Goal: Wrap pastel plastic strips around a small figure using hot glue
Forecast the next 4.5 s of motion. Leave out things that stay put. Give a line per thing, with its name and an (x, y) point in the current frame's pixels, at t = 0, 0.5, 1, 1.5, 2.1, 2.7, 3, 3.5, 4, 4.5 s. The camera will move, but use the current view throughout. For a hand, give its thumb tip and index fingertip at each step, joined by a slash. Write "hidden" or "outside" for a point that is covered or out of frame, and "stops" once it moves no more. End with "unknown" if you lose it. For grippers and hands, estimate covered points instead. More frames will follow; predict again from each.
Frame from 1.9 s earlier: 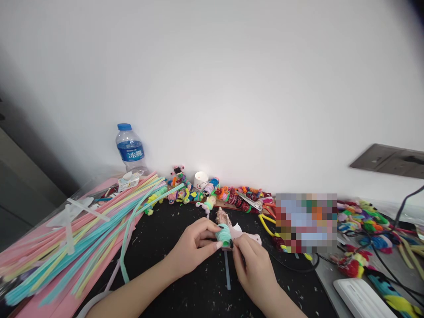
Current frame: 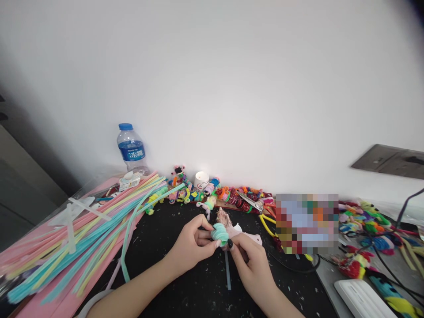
left hand: (220, 243)/(210, 234) (221, 244)/(211, 235) (220, 243)/(224, 227) (221, 244)/(219, 231) (220, 244)/(221, 227) (221, 247)/(222, 233) stops
right hand: (234, 245)/(231, 254) (233, 246)/(233, 258) (234, 246)/(234, 258) (233, 247)/(231, 255) (232, 245)/(235, 258) (233, 246)/(236, 260) (235, 249)/(230, 249) (236, 248)/(226, 239) (233, 243)/(227, 242) (234, 244)/(229, 250)

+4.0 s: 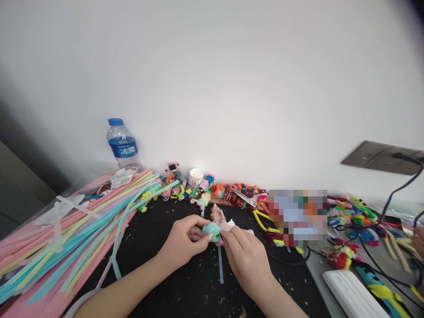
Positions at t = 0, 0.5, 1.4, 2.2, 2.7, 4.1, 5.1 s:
mint green coiled pipe-cleaner ball: (212, 232) (213, 234) (218, 244) (217, 247) (215, 243) (215, 242) (216, 238)
left hand: (212, 237)/(212, 228) (212, 240)/(215, 229) (217, 245)/(219, 235) (217, 252)/(215, 238) (216, 247)/(213, 236) (215, 245)/(215, 235) (215, 240)/(216, 231)
right hand: (226, 239)/(221, 237) (228, 240)/(223, 245) (227, 238)/(229, 251) (225, 242)/(230, 253) (223, 242)/(227, 251) (221, 244)/(226, 249) (224, 239)/(225, 246)

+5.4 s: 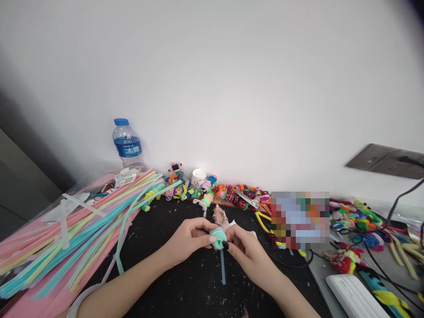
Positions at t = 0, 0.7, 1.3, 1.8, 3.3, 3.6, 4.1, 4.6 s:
left hand: (217, 240)/(219, 231) (218, 239)/(218, 231) (218, 239)/(218, 232) (218, 240)/(220, 228) (219, 242)/(222, 231) (218, 243)/(224, 227) (219, 246)/(223, 229) (220, 254)/(225, 230)

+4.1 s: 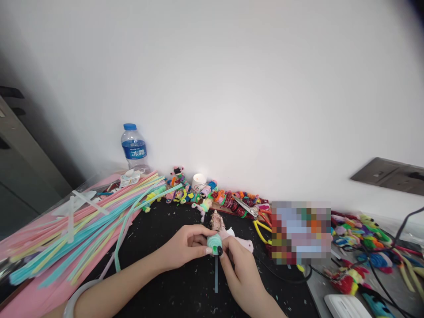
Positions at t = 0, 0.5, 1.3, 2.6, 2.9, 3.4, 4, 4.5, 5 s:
mint green coiled pipe-cleaner ball: (214, 245) (215, 245) (198, 218) (199, 220) (200, 216) (201, 219) (201, 231) stops
left hand: (212, 253)/(219, 237) (213, 261)/(220, 237) (201, 218)/(200, 212) (198, 216)/(197, 210) (196, 212)/(199, 206) (203, 226)/(203, 212) (201, 240)/(200, 226) (200, 220)/(200, 213) (171, 194)/(176, 190)
right hand: (223, 252)/(222, 259) (226, 246)/(221, 257) (234, 243)/(224, 244) (233, 243)/(224, 249) (233, 243)/(225, 250) (232, 243)/(225, 252) (233, 243)/(225, 251) (231, 247)/(228, 244) (232, 248)/(228, 244)

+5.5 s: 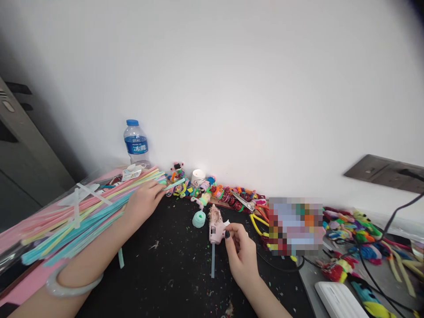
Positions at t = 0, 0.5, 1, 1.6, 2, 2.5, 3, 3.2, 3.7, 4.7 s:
pale yellow pipe cleaner: hidden hidden hidden (164, 224) (172, 233) (206, 241) (218, 238) (235, 234) (244, 251) (266, 286)
left hand: (166, 191)/(166, 190) (160, 188)/(164, 180) (154, 187)/(157, 186) (200, 238)/(199, 241) (203, 240)/(199, 240) (203, 242)/(196, 243) (203, 239)/(199, 243) (200, 225)/(197, 233) (204, 224)/(200, 231) (211, 239)/(203, 248)
right hand: (229, 237)/(225, 234) (229, 236)/(225, 233) (229, 235)/(224, 237) (214, 251)/(211, 241) (225, 238)/(224, 247) (226, 230)/(225, 245) (221, 234)/(223, 248) (231, 229)/(233, 246) (217, 239)/(223, 264) (208, 247)/(211, 268)

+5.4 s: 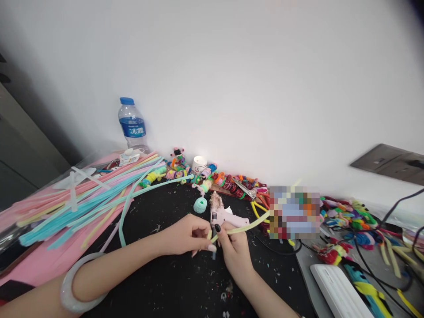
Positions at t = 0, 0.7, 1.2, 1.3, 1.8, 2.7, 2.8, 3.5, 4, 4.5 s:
pale yellow pipe cleaner: (260, 221) (263, 221) (261, 223) (264, 222) (264, 222) (278, 251) (279, 251) (277, 244) (266, 248) (267, 244)
left hand: (216, 249)/(204, 250) (207, 237)/(202, 244) (210, 237)/(211, 243) (212, 242)/(210, 245) (213, 242)/(203, 247) (213, 229)/(205, 231) (214, 227)/(205, 229) (210, 231)/(209, 232) (209, 231)/(209, 226) (207, 228)/(208, 231)

